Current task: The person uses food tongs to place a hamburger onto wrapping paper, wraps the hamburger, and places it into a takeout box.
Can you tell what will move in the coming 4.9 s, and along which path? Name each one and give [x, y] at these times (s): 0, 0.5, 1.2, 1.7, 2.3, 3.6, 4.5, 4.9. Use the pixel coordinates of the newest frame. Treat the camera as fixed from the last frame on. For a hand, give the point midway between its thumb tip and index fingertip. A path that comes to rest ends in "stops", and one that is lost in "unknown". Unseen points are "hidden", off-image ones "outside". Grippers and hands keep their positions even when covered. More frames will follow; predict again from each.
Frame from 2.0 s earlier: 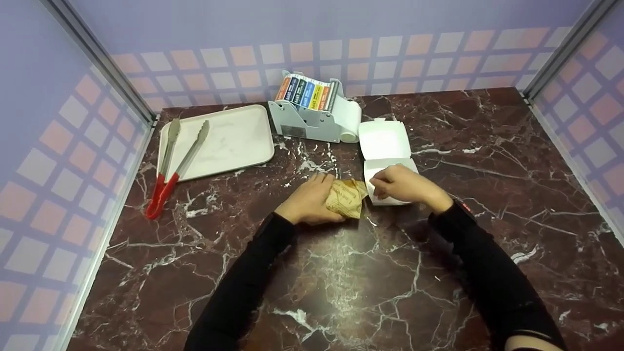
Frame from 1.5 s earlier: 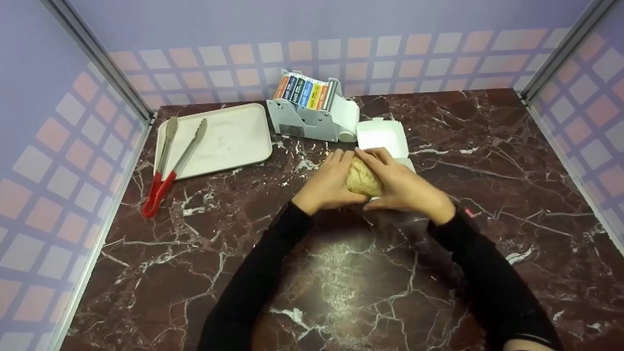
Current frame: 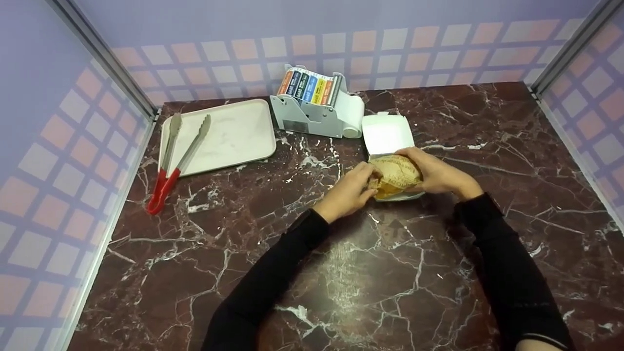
paper-wrapped hamburger: [395, 175] [392, 184] [389, 184] [391, 186] [390, 187] stops
green and white takeout box: [392, 161] [385, 164] [383, 164] [386, 164] [387, 166] [385, 171] stops
left hand: [375, 179] [375, 188] [369, 192] [368, 195] [367, 193] stops

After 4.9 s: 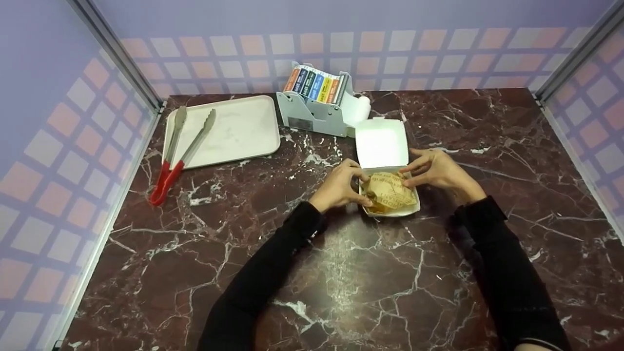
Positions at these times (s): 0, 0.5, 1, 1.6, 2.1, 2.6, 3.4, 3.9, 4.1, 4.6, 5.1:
green and white takeout box: [385, 170] [385, 169] [384, 168] [391, 183] [392, 184] [389, 185] stops
left hand: [366, 190] [362, 172] [359, 169] [367, 176] [362, 179] [363, 177] [367, 181] [364, 181] [360, 179] [359, 185] [357, 188]
right hand: [399, 175] [405, 158] [401, 165] [395, 161] [402, 167] [410, 171] [405, 180] stops

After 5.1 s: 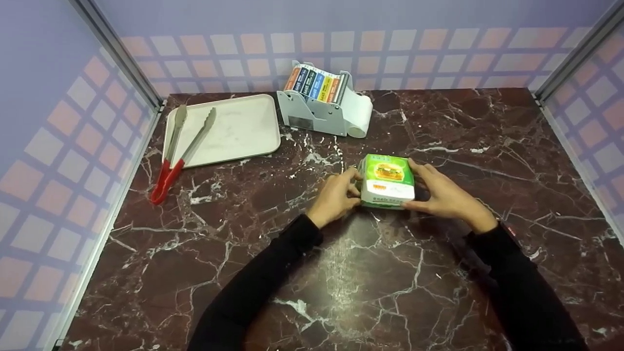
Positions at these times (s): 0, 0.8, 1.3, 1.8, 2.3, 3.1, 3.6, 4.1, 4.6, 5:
left hand: [358, 187] [356, 185] [364, 185] [366, 178] [365, 186] [365, 185] [366, 184] [360, 186] [361, 179] [358, 172]
right hand: [402, 179] [402, 178] [401, 177] [401, 178] [397, 179] [397, 180] [397, 180] [399, 184] [393, 183] [393, 170]

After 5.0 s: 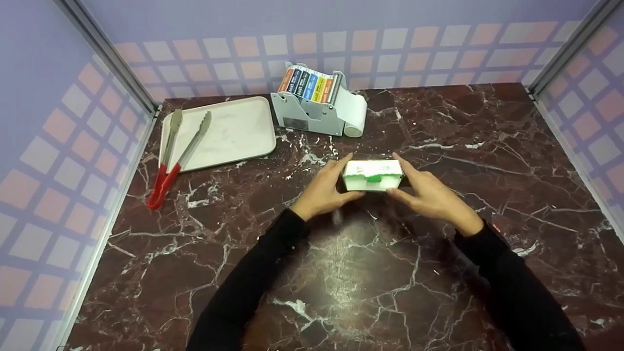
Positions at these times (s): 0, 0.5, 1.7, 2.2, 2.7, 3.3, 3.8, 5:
right hand: [387, 168] [388, 166] [376, 163] [368, 160] [370, 156] [370, 158] [371, 158] [376, 159]

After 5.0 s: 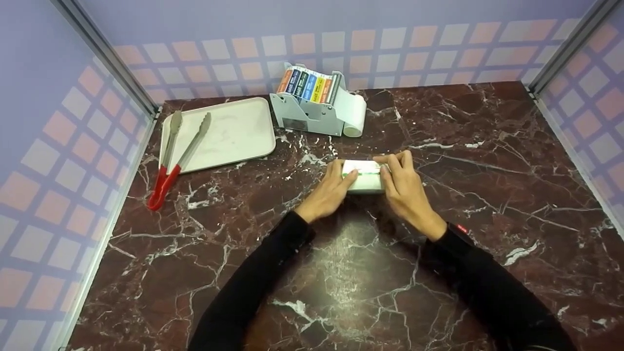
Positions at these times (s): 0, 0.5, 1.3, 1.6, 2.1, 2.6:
left hand: [350, 163] [350, 160] [341, 169] [343, 174] [345, 176] [347, 177]
right hand: [375, 159] [375, 161] [365, 178] [362, 179] [356, 175] [356, 177]

